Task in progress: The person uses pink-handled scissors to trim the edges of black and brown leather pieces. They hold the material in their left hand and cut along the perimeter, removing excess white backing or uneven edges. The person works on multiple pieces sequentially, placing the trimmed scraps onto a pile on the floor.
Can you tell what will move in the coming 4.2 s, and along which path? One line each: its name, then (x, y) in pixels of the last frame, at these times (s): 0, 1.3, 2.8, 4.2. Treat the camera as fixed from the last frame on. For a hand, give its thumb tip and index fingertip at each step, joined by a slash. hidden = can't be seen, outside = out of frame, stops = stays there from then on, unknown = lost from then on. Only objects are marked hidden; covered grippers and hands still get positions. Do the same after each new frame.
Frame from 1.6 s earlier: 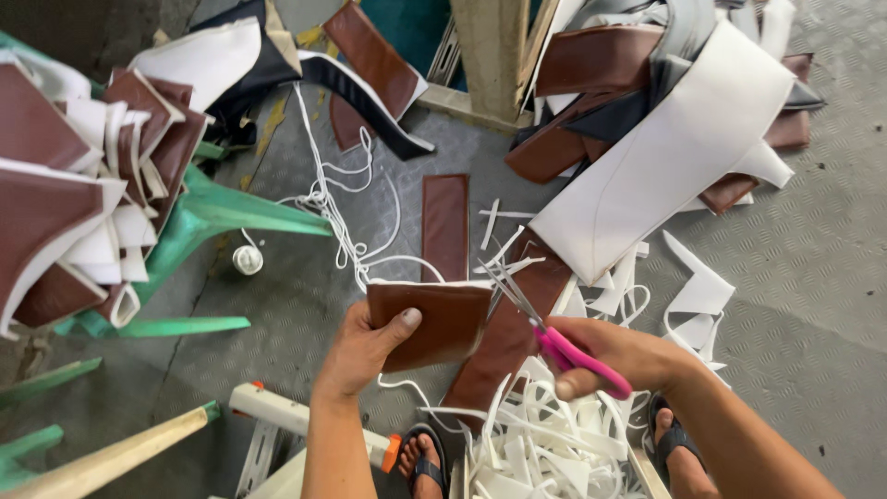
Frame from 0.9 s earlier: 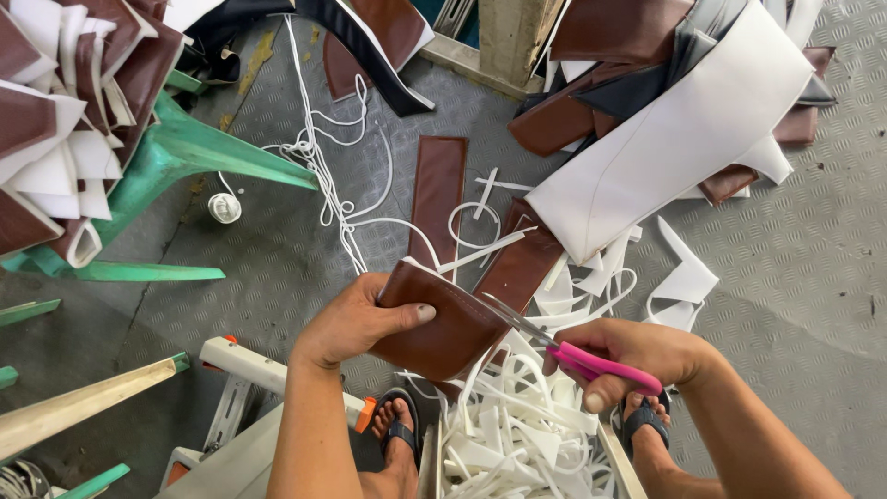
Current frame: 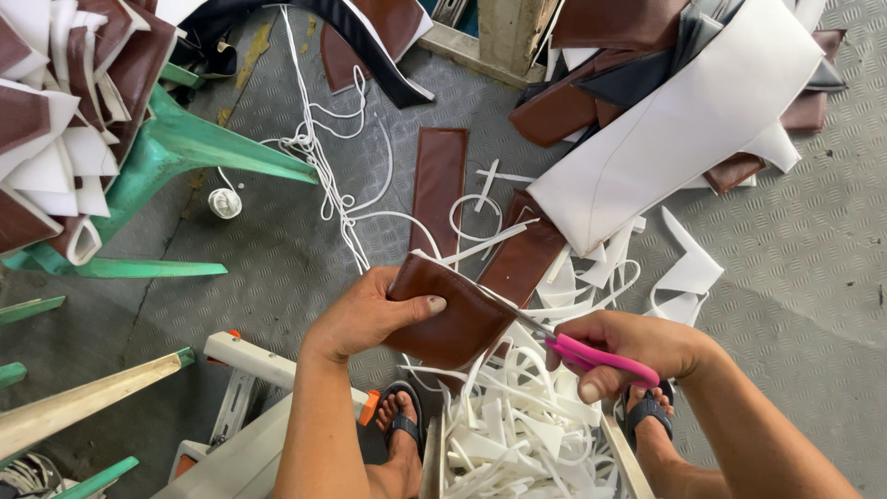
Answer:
pink-handled scissors: (559, 342) (556, 334) (614, 260) (522, 335)
brown leather piece with white backing: (449, 316) (492, 332) (550, 262) (380, 230)
left hand: (438, 305)/(446, 296) (483, 314)/(493, 299) (482, 285)/(527, 297) (366, 245)/(359, 210)
right hand: (582, 403)/(552, 371) (560, 393)/(543, 361) (554, 285)/(562, 258) (521, 389)/(528, 368)

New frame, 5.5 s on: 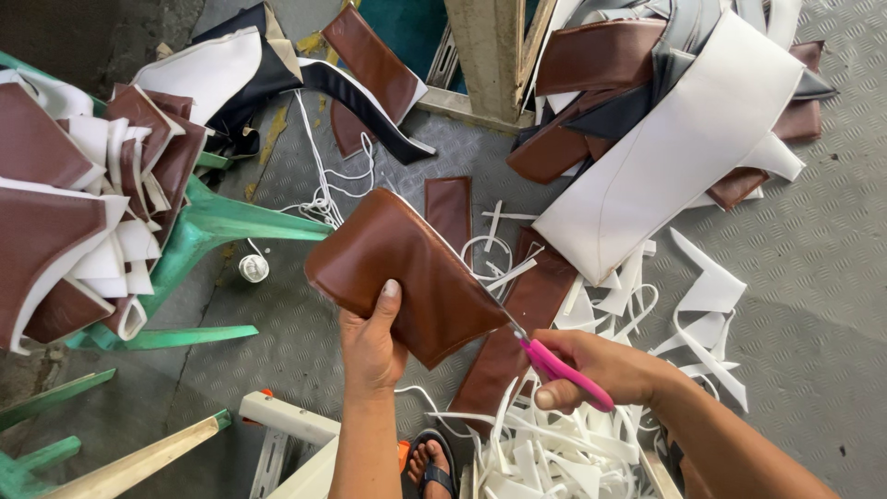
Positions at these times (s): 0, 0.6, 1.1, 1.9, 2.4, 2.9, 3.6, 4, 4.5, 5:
pink-handled scissors: (531, 347) (526, 347) (524, 347) (530, 337) (539, 334) (547, 324) (552, 322) (557, 351) (543, 354) (543, 342)
brown leather piece with white backing: (405, 277) (398, 275) (402, 275) (420, 277) (437, 283) (468, 301) (483, 305) (480, 326) (408, 281) (417, 278)
left hand: (392, 286)/(384, 258) (391, 284)/(382, 255) (397, 285)/(390, 258) (441, 301)/(424, 273) (458, 310)/(445, 280) (478, 324)/(467, 290) (489, 337)/(483, 300) (403, 307)/(444, 278) (396, 287)/(386, 261) (411, 290)/(404, 265)
right hand: (539, 397)/(532, 373) (536, 403)/(519, 374) (534, 398)/(525, 376) (530, 385)/(523, 365) (544, 376)/(540, 368) (555, 368)/(523, 355) (555, 361)/(525, 353) (563, 418)/(529, 385) (550, 410)/(539, 386) (546, 401)/(530, 376)

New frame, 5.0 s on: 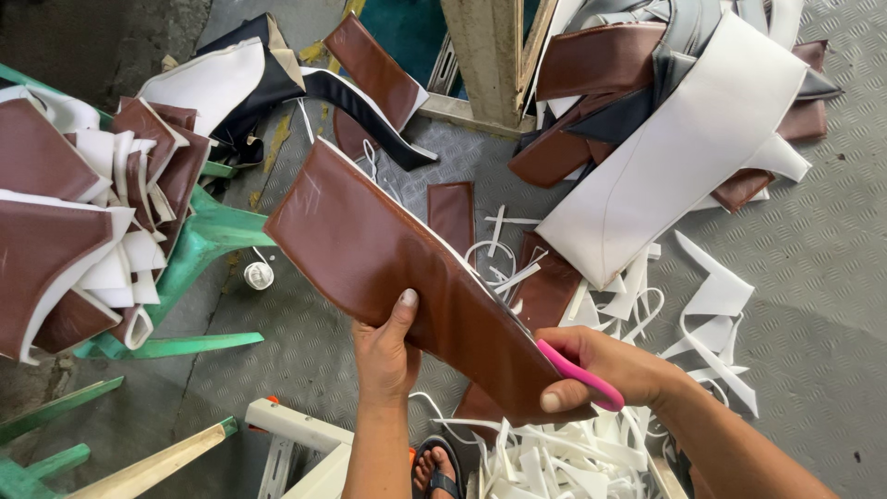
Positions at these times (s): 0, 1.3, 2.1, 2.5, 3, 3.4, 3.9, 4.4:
pink-handled scissors: (542, 347) (544, 337) (548, 320) (553, 309) (563, 296) (567, 289) (611, 257) (782, 253)
brown leather piece with white backing: (416, 284) (462, 303) (476, 299) (489, 308) (502, 324) (503, 331) (517, 348) (635, 327)
left hand: (410, 297)/(403, 271) (462, 318)/(456, 289) (488, 336)/(482, 302) (499, 353)/(489, 308) (501, 366)/(481, 312) (501, 376)/(498, 332) (502, 389)/(501, 359) (629, 288)/(638, 273)
right hand: (545, 405)/(529, 381) (550, 389)/(514, 359) (550, 367)/(530, 350) (556, 355)/(543, 339) (557, 346)/(542, 322) (565, 343)/(546, 310) (587, 293)/(582, 284) (741, 254)/(740, 254)

